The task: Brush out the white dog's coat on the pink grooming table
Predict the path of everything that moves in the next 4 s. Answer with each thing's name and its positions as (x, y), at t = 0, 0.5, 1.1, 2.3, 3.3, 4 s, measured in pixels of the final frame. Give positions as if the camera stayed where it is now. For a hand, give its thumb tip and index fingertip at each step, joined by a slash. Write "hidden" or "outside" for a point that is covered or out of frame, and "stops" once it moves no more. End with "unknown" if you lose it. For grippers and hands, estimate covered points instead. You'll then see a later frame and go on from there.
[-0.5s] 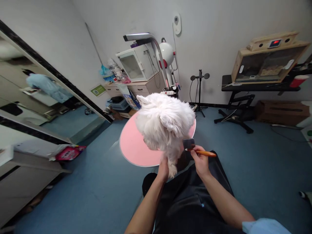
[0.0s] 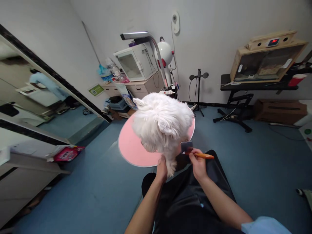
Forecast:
slicker brush with orange handle: (196, 153) (200, 140) (199, 144) (182, 145) (182, 148) (185, 143)
left hand: (165, 151)/(170, 153) (168, 145)/(171, 148) (167, 145)/(172, 148) unknown
right hand: (185, 155)/(187, 155) (188, 141)/(189, 141) (191, 143)/(193, 144) (180, 148)/(182, 147) (178, 153)/(178, 153) (179, 147)/(180, 146)

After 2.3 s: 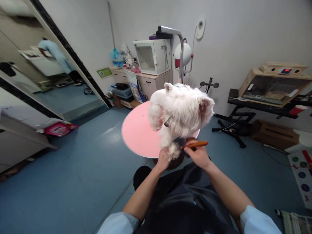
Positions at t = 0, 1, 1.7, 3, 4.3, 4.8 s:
white terrier dog: hidden (179, 117) (175, 117) (182, 114) (179, 111) (175, 112)
slicker brush with orange handle: (191, 144) (192, 146) (195, 142) (182, 151) (174, 136) (170, 138)
right hand: (189, 146)/(191, 146) (187, 151)/(188, 150) (188, 145)/(189, 144) (180, 145)/(180, 150) (170, 131)/(171, 132) (166, 132)/(166, 133)

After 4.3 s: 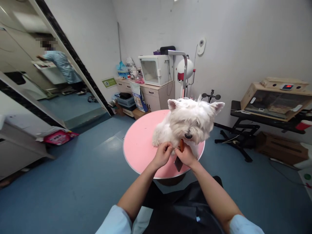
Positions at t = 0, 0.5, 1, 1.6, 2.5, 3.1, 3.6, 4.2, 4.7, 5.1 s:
white terrier dog: (184, 127) (181, 128) (180, 130) (182, 132) (178, 129) (176, 128) (176, 129) (175, 131) stops
slicker brush with orange handle: (180, 154) (175, 156) (176, 157) (178, 158) (178, 161) (177, 159) (180, 157) (180, 159) (181, 159) (182, 164)
left hand: (172, 145)/(171, 150) (169, 144)/(167, 148) (168, 149)/(167, 152) (169, 147)/(167, 152) (168, 145)/(167, 150) (170, 148)/(170, 151) (172, 148)/(172, 151) (171, 147)/(172, 148) (171, 146)/(172, 147) (162, 143)/(165, 146)

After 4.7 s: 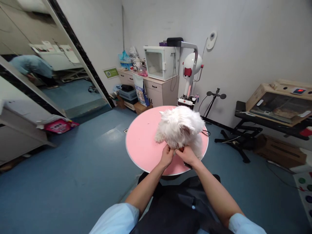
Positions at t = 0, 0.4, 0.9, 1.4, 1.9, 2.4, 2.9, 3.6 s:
white terrier dog: (181, 129) (181, 131) (188, 128) (187, 130) stops
slicker brush with orange handle: (185, 158) (185, 163) (188, 163) (189, 164) (191, 158) (188, 155) stops
left hand: (176, 145)/(176, 145) (166, 141)/(169, 144) (184, 135)/(182, 139) (184, 153)/(183, 150) (181, 153)/(184, 153) (181, 149)/(179, 152) (180, 148)/(179, 151) (182, 150)/(180, 153)
right hand: (176, 149)/(179, 152) (179, 149)/(179, 150) (181, 154)/(184, 156) (183, 153)/(184, 157) (183, 152)/(184, 156) (180, 150)/(182, 151) (182, 152)/(182, 155) (181, 153)/(180, 154)

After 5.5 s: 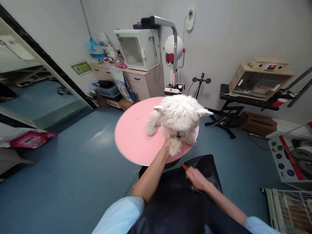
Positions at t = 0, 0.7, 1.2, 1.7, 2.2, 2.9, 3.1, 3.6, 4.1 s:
white terrier dog: hidden hidden (176, 119) (175, 122) (175, 120) (171, 119) (171, 120) (167, 119) hidden
slicker brush with orange handle: (190, 175) (193, 148) (179, 160) (175, 196) (183, 148) (180, 145) (192, 138) (191, 139) (185, 138)
right hand: (186, 170)/(188, 177) (194, 143)/(195, 143) (174, 153)/(174, 156) (173, 192)/(174, 189) (187, 146)/(189, 144) (182, 140)/(184, 139) stops

